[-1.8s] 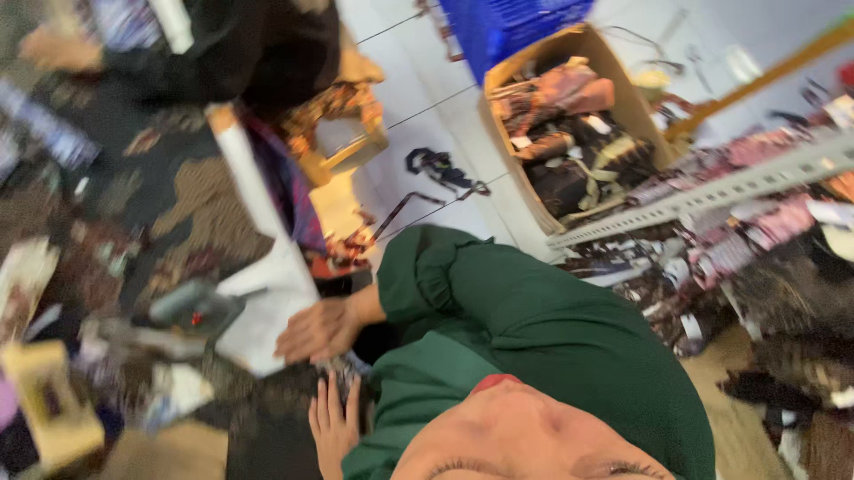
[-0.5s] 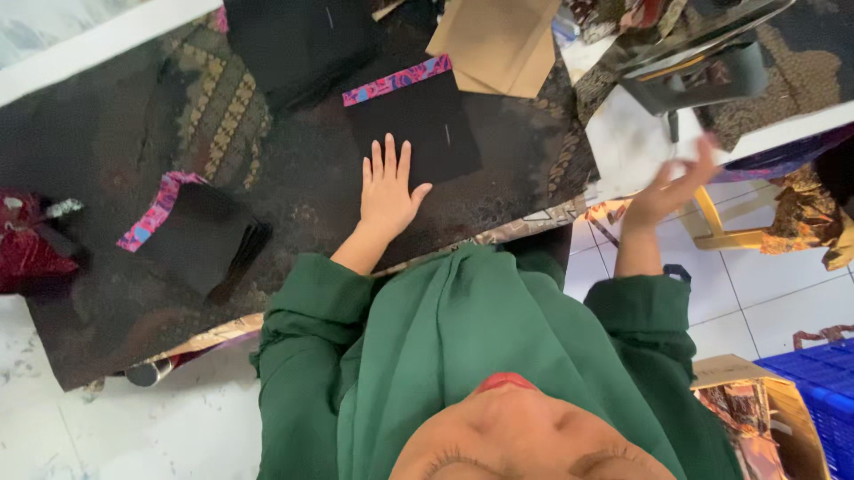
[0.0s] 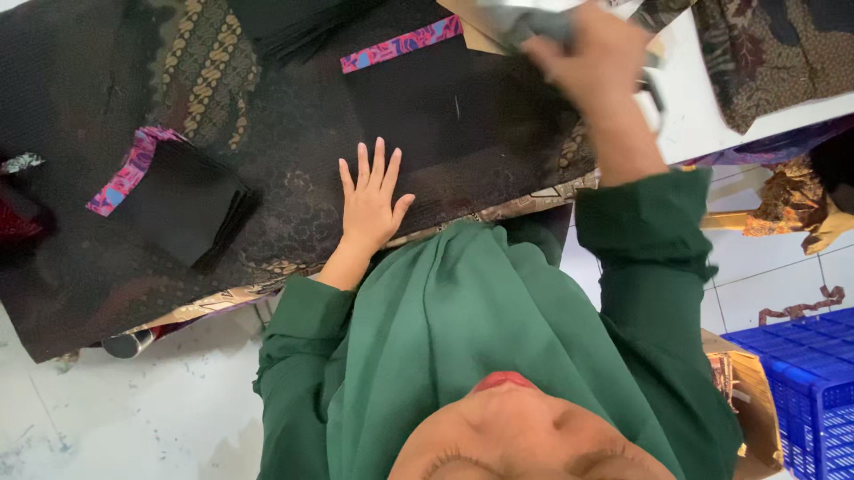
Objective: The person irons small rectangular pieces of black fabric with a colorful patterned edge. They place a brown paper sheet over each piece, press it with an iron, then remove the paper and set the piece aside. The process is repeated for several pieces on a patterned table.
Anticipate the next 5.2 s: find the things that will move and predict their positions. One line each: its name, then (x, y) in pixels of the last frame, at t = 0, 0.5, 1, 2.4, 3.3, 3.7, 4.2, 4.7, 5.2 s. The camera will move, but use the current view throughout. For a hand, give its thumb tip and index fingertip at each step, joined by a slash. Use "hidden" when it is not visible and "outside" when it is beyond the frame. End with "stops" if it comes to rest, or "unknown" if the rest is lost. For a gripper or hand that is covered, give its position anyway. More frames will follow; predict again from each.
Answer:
dark grey clothes iron: (547, 29) (515, 124) hidden (707, 35) stops
black fabric piece with pink patterned edge: (414, 100) (414, 100) (414, 100) (447, 158) (427, 139) (429, 138) (430, 142) (410, 55) (455, 94)
square brown paper sheet: (480, 21) (480, 21) (480, 21) (436, 99) (457, 85) (445, 102) (431, 95) (420, 88) (410, 83)
left hand: (413, 194)/(395, 151) (415, 197)/(397, 155) (417, 215)/(412, 172) (418, 140)/(413, 133) (382, 129)/(379, 111) (369, 133)/(355, 100) (371, 144)/(363, 124) (335, 75)/(340, 64) (389, 160)/(395, 151)
right hand: (538, 53)/(571, 30) (470, 132)/(502, 102) unknown

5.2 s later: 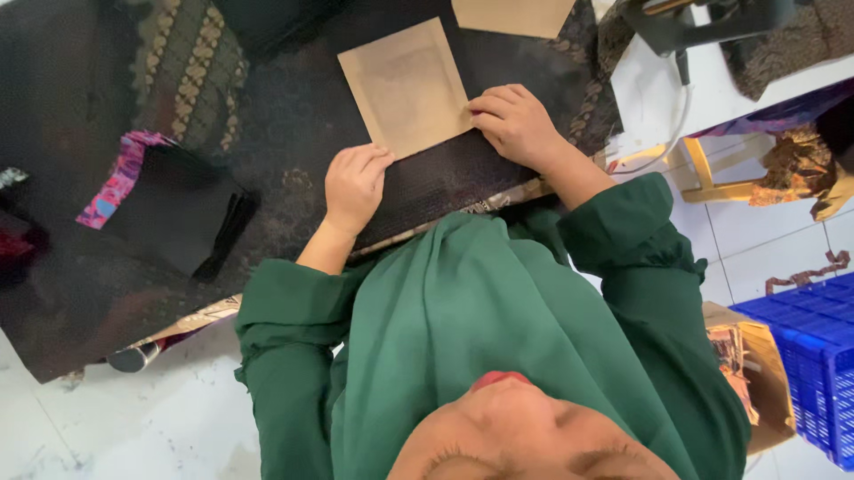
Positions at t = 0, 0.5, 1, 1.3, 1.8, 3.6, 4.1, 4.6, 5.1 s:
black fabric piece with pink patterned edge: (451, 100) (481, 124) (485, 123) (485, 124) (487, 119) (479, 115) (489, 124) hidden hidden
square brown paper sheet: (404, 88) (410, 104) (413, 103) (413, 104) (414, 101) (420, 106) stops
left hand: (384, 165)/(390, 157) (399, 177)/(398, 159) (401, 175)/(401, 157) (401, 176)/(403, 159) (400, 173)/(403, 159) (431, 154)/(439, 104) (433, 151)/(444, 101) (438, 155)/(453, 99) (432, 154)/(472, 110)
right hand: (481, 126)/(476, 119) (472, 144)/(464, 130) (474, 144)/(468, 131) (474, 145)/(469, 132) (475, 146)/(470, 131) (461, 52)/(471, 50) (479, 141)/(487, 89) (486, 134)/(486, 127) (465, 159)/(474, 132)

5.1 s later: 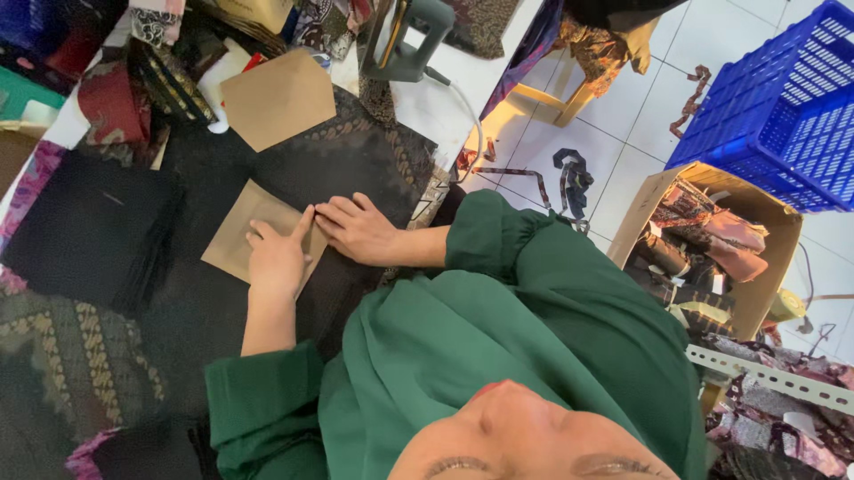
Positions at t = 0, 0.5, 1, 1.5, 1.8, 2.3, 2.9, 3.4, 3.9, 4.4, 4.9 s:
dark grey clothes iron: (404, 37) (404, 37) (404, 37) (376, 111) (365, 201) (341, 198) (316, 193) (318, 196) (323, 200) (329, 204) (331, 206)
black fabric piece with pink patterned edge: hidden hidden (324, 213) (324, 213) (324, 213) hidden hidden hidden hidden (204, 234) (201, 238)
left hand: (309, 257)/(311, 206) (311, 256)/(314, 208) (308, 246)/(308, 201) (312, 249)/(311, 202) (311, 254)/(311, 209) (314, 250)/(298, 215) (299, 252)/(279, 219) (236, 177)/(227, 175) (244, 176)/(228, 175) (249, 166)/(239, 167) (252, 170)/(247, 172)
right hand: (332, 242)/(321, 220) (350, 248)/(328, 212) (429, 24)/outside (345, 102)/(355, 84) (326, 185)/(338, 157) (302, 187)/(313, 162) (268, 178)/(274, 151) (274, 185)/(285, 160) (276, 184)/(283, 165) (280, 179)/(282, 166) (282, 187)/(287, 170)

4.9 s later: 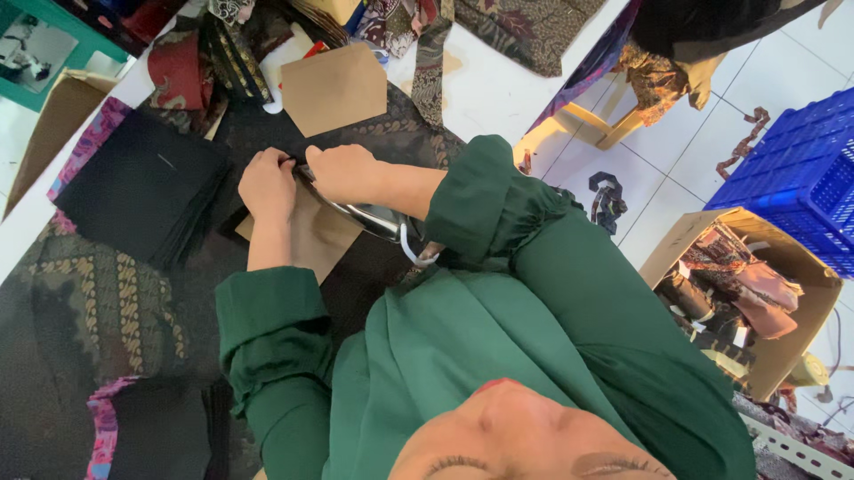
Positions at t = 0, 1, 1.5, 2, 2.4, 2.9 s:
dark grey clothes iron: (363, 203) (302, 149) (290, 154) (266, 182) (264, 198) (268, 190)
black fabric piece with pink patterned edge: (235, 221) (229, 227) (276, 279) (267, 292) (255, 284) (276, 297)
left hand: (289, 159)/(284, 160) (297, 190)/(287, 185) (230, 230)/(230, 214) (239, 263)/(227, 256) (288, 288)/(275, 297) (231, 263)/(240, 273)
right hand: (319, 179)/(325, 163) (260, 161)/(250, 140) (247, 176)/(238, 146) (229, 215)/(217, 185) (234, 233)/(221, 207) (238, 229)/(227, 201)

